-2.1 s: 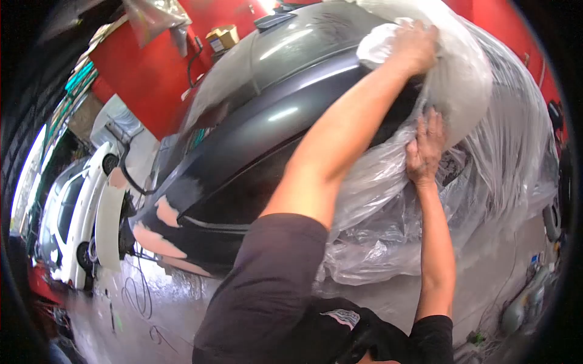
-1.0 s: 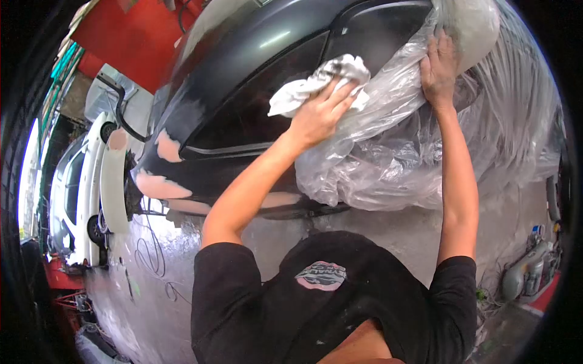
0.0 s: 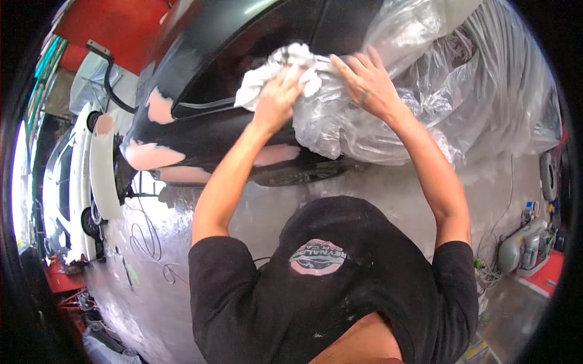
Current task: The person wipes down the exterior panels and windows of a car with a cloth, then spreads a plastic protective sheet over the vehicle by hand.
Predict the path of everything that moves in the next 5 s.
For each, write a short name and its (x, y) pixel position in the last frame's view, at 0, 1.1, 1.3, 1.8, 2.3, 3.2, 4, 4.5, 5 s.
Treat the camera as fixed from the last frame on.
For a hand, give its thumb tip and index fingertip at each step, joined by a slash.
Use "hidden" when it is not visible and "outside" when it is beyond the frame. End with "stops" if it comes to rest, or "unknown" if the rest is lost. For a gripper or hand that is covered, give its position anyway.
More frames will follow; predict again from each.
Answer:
white wiping cloth: (275, 75) (256, 40) (257, 39) (302, 156) (323, 136) (274, 135) (256, 140) (385, 229) (403, 209)
clear plastic protective sheet: (428, 86) (431, 109) (432, 83) (414, 110) (394, 116) (389, 111) (378, 114) (465, 94) (486, 81)
left hand: (291, 95)/(307, 81) (270, 59)/(280, 40) (272, 57)/(284, 37) (293, 131)/(298, 124) (332, 128)/(335, 101) (308, 136)/(315, 114) (289, 137)/(286, 129) (399, 243)/(412, 237) (421, 195)/(426, 188)
right hand: (353, 81)/(337, 58) (341, 78)/(331, 61) (331, 146)/(322, 127) (373, 135)/(371, 125) (374, 145)/(365, 144) (371, 143)/(375, 129) (379, 166)/(383, 148) (367, 155)/(375, 134) (447, 189)/(447, 172)

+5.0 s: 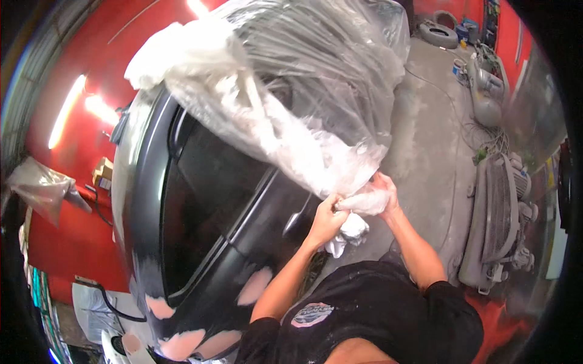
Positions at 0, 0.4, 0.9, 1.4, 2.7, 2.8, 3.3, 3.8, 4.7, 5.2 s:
white wiping cloth: (348, 233) (368, 175) (298, 65) (338, 12) (338, 7) (324, 24) (352, 42) (370, 69) (383, 65) (367, 48)
clear plastic protective sheet: (296, 96) (314, 65) (325, 34) (325, 26) (338, 11) (336, 21) (337, 15) (358, 26) (334, 5) outside
left hand: (347, 212)/(347, 203) (361, 155)/(354, 141) (285, 43)/(252, 44) outside (326, 5)/(316, 2) (317, 19)/(304, 19) (348, 33)/(345, 31) (363, 61)/(351, 62) (372, 54)/(368, 52) (357, 38)/(354, 35)
right hand: (364, 182)/(354, 173) (386, 104)/(378, 100) (393, 53)/(388, 51) (396, 33)/(391, 30) (358, 11)/(357, 7) (357, 11)/(355, 7) (333, 25)/(328, 24) (342, 8)/(340, 1) (322, 12)/(314, 13) outside

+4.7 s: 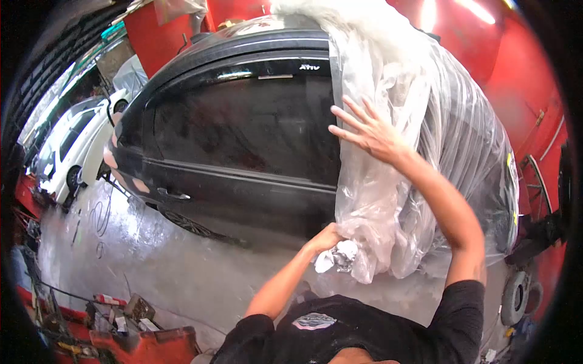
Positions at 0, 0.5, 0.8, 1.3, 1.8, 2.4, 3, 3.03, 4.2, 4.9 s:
white wiping cloth: (335, 257) (357, 229) (334, 237) (360, 251) (367, 267) (393, 291) (410, 291) (411, 291) (361, 292) (331, 285)
clear plastic protective sheet: (410, 150) (424, 137) (405, 166) (406, 200) (407, 201) (418, 201) (429, 209) (429, 210) (428, 198) (417, 200)
black front car door: (359, 177) (359, 177) (359, 177) (359, 177) (359, 177) (367, 193) (366, 196) (365, 196) (359, 193) (359, 193)
left hand: (352, 238)/(360, 231) (368, 209)/(379, 203) (345, 215)/(352, 211) (362, 241)/(344, 217) (362, 244)/(341, 232) (397, 268)/(398, 263) (411, 271)/(412, 263) (411, 270)/(412, 262) (372, 268)/(374, 260) (328, 238)/(330, 234)
right hand: (360, 138)/(338, 129) (435, 92)/(436, 90) (404, 131)/(380, 114) (401, 203)/(388, 200) (364, 219)/(356, 214) (366, 241)/(365, 238) (376, 252)/(375, 246) (375, 253)/(374, 247) (372, 252)/(367, 250) (357, 233)/(353, 229)

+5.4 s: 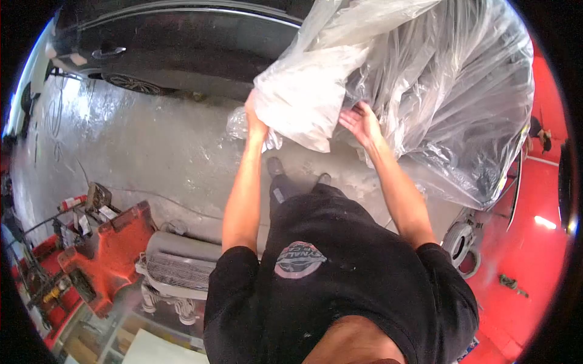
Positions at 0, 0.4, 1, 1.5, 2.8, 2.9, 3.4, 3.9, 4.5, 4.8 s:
white wiping cloth: (269, 139) (262, 145) hidden hidden (307, 109) (299, 112) (313, 102) (289, 115) (303, 73) (298, 17)
clear plastic protective sheet: (410, 86) (400, 80) (376, 86) (393, 71) (397, 77) (398, 75) (404, 73) (402, 69) (416, 32) (415, 23)
black front car door: (360, 82) (352, 74) (328, 76) (345, 78) (359, 90) (357, 91) (362, 94) (364, 93) (364, 81) (361, 70)
left hand: (266, 97)/(265, 90) (259, 103)/(260, 100) (223, 78)/(219, 75) (285, 92)/(286, 86) (307, 85)/(309, 81) (295, 90)/(296, 84) (326, 84)/(327, 83) (299, 91)/(299, 83) (342, 56)/(346, 55) outside
right hand: (362, 102)/(354, 105) (364, 101)/(359, 101) (359, 121)/(355, 122) (362, 126)/(356, 123) (362, 128)/(358, 124) (362, 130)/(358, 125) (362, 134)/(355, 128) (362, 133)/(355, 127) (361, 133)/(355, 127) (360, 135)/(356, 132)

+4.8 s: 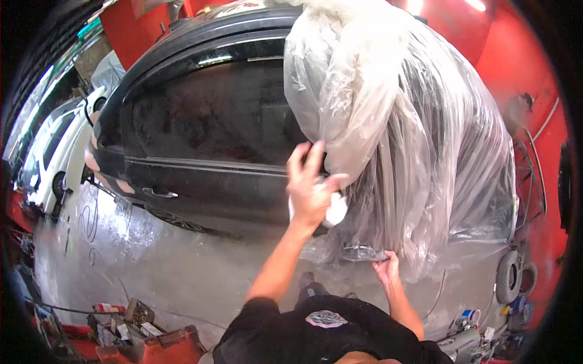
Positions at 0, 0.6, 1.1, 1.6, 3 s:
white wiping cloth: (328, 207) (316, 106) (330, 164) (320, 271) (331, 254)
clear plastic protective sheet: (401, 136) (413, 138) (412, 157) (398, 205) (386, 204)
black front car door: (373, 200) (369, 187) (379, 197) (374, 230) (386, 227)
left hand: (337, 171)/(318, 147) (310, 71)/(316, 76) (356, 136)/(358, 121) (322, 250)/(319, 243) (344, 233)/(344, 233)

